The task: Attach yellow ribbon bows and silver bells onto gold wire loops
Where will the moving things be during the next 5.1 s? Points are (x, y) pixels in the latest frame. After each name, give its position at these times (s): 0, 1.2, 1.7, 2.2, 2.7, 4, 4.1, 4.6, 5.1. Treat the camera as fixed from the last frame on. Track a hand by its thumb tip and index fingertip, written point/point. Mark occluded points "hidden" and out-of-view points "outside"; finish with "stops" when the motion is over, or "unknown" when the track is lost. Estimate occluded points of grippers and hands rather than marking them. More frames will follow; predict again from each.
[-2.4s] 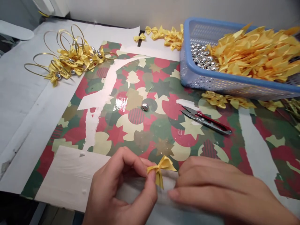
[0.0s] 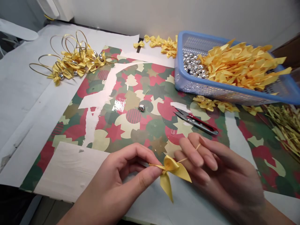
yellow ribbon bow: (169, 170) (173, 179) (177, 189) (158, 154) (165, 154) (176, 160) stops
sewing needle with yellow thread: (180, 162) (166, 203) (168, 200) (166, 178) (180, 165) hidden hidden hidden hidden
left hand: (159, 165)/(159, 170) (170, 180)/(174, 178) (169, 183)/(182, 181) (162, 160)/(163, 153) (170, 160)/(168, 152) (180, 169)/(176, 156) (180, 169)/(176, 157) (181, 167)/(172, 158) (181, 166)/(174, 158)
right hand: (198, 137)/(216, 169) (172, 172)/(174, 191) (171, 168)/(152, 167) (189, 152)/(188, 135) (181, 169)/(180, 177) (195, 159)/(192, 160) (195, 157)/(193, 160) (192, 155)/(191, 157) (195, 165)/(194, 166)

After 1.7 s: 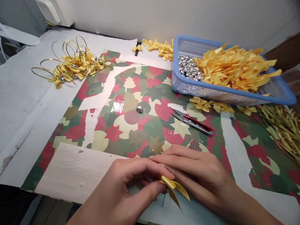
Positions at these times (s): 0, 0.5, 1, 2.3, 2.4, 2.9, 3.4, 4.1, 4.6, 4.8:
yellow ribbon bow: (172, 187) (154, 153) (162, 153) (172, 159) (172, 159) (170, 159) (172, 158) (173, 158) (172, 160) (172, 162)
sewing needle with yellow thread: (164, 198) (162, 176) (175, 163) hidden hidden hidden hidden hidden hidden hidden
left hand: (166, 181)/(177, 180) (158, 159)/(160, 152) (166, 160)/(164, 151) (175, 168)/(172, 155) (175, 167)/(172, 156) (176, 166)/(168, 158) (176, 164)/(170, 157) (177, 167)/(173, 157) (176, 166)/(174, 157) (174, 168)/(170, 157)
right hand: (167, 167)/(149, 166) (184, 151)/(182, 135) (176, 168)/(174, 175) (189, 157)/(185, 158) (189, 155)/(186, 158) (186, 154)/(185, 155) (190, 164)/(187, 164) (189, 167)/(188, 165) (188, 169)/(175, 168) (188, 168)/(178, 170)

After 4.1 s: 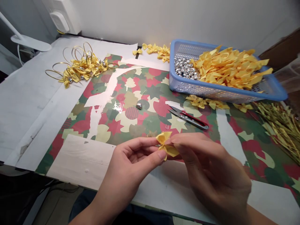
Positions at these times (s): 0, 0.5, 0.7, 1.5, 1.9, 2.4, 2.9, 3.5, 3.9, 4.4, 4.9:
yellow ribbon bow: (165, 144) (165, 146) (165, 147) (163, 148) (161, 145) (161, 151) (164, 156) (160, 157) (164, 163) (154, 157) (146, 156)
left hand: (168, 151)/(166, 144) (168, 151)/(167, 144) (166, 153)/(164, 144) (164, 153)/(163, 144) (157, 153)/(164, 136) (158, 152)/(161, 148) (157, 157)/(143, 135) (163, 160)/(145, 153) (172, 168)/(159, 154) (152, 155)/(144, 144) (142, 159)/(141, 156)
right hand: (180, 153)/(175, 145) (179, 155)/(166, 150) (178, 153)/(167, 150) (176, 150)/(170, 150) (172, 133)/(170, 138) (174, 138)/(171, 144) (178, 142)/(173, 147) (178, 150)/(171, 155) (178, 152)/(170, 155) (195, 114)/(178, 128) (146, 164)/(142, 158)

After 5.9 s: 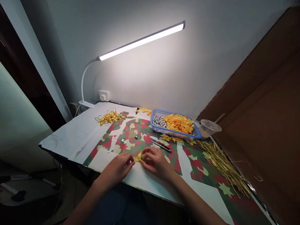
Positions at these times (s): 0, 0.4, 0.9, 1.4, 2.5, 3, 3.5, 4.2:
yellow ribbon bow: (138, 158) (147, 148) (155, 151) (155, 154) (158, 157) (156, 157) (147, 160) (144, 164)
sewing needle with yellow thread: hidden (127, 161) (120, 165) (118, 174) (116, 177) hidden hidden hidden
left hand: (134, 162)/(134, 166) (126, 162)/(125, 166) (120, 163)/(117, 168) (116, 172)/(111, 180) (114, 173)/(111, 183) (105, 169)/(101, 181) (143, 162)/(145, 161) (142, 161)/(141, 164)
right hand: (143, 160)/(144, 162) (150, 150)/(151, 154) (157, 157)/(157, 162) (156, 160)/(156, 164) (158, 161)/(160, 167) (156, 162)/(158, 167) (148, 167)/(150, 172) (147, 167)/(144, 165)

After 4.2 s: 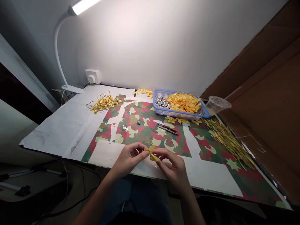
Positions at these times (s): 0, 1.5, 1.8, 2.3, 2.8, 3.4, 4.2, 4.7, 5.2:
yellow ribbon bow: (152, 154) (150, 153) (143, 150) (140, 150) (140, 143) (144, 147) (145, 150) (147, 150) (148, 157)
sewing needle with yellow thread: hidden (164, 144) (172, 143) (178, 144) (168, 143) (158, 145) (158, 145) (157, 147) hidden
left hand: (150, 151)/(148, 154) (148, 151)/(147, 154) (141, 149)/(141, 152) (136, 149)/(137, 152) (137, 143)/(132, 146) (144, 148)/(136, 150) (144, 150)/(135, 150) (146, 151)/(137, 150) (150, 153)/(142, 149)
right hand: (155, 156)/(152, 155) (166, 146)/(165, 145) (175, 143)/(175, 144) (180, 144)/(179, 144) (170, 143)/(169, 142) (161, 145)/(160, 146) (161, 145)/(159, 146) (161, 148)/(159, 146) (151, 161)/(149, 164)

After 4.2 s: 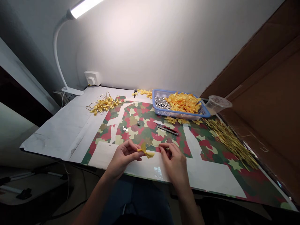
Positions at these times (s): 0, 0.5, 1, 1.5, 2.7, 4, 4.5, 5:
yellow ribbon bow: (145, 151) (147, 152) (148, 158) (151, 152) (135, 150) (119, 180) hidden hidden
sewing needle with yellow thread: (158, 146) (157, 148) hidden hidden hidden hidden (156, 206) (151, 195)
left hand: (144, 152)/(135, 152) (147, 152)/(137, 152) (150, 155)/(142, 150) (148, 154)/(146, 149) (134, 153)/(137, 149) (116, 177)/(112, 181) unknown
right hand: (162, 146)/(159, 147) (162, 149)/(160, 147) (151, 162)/(149, 165) (153, 159)/(151, 162) (171, 156)/(168, 156) unknown

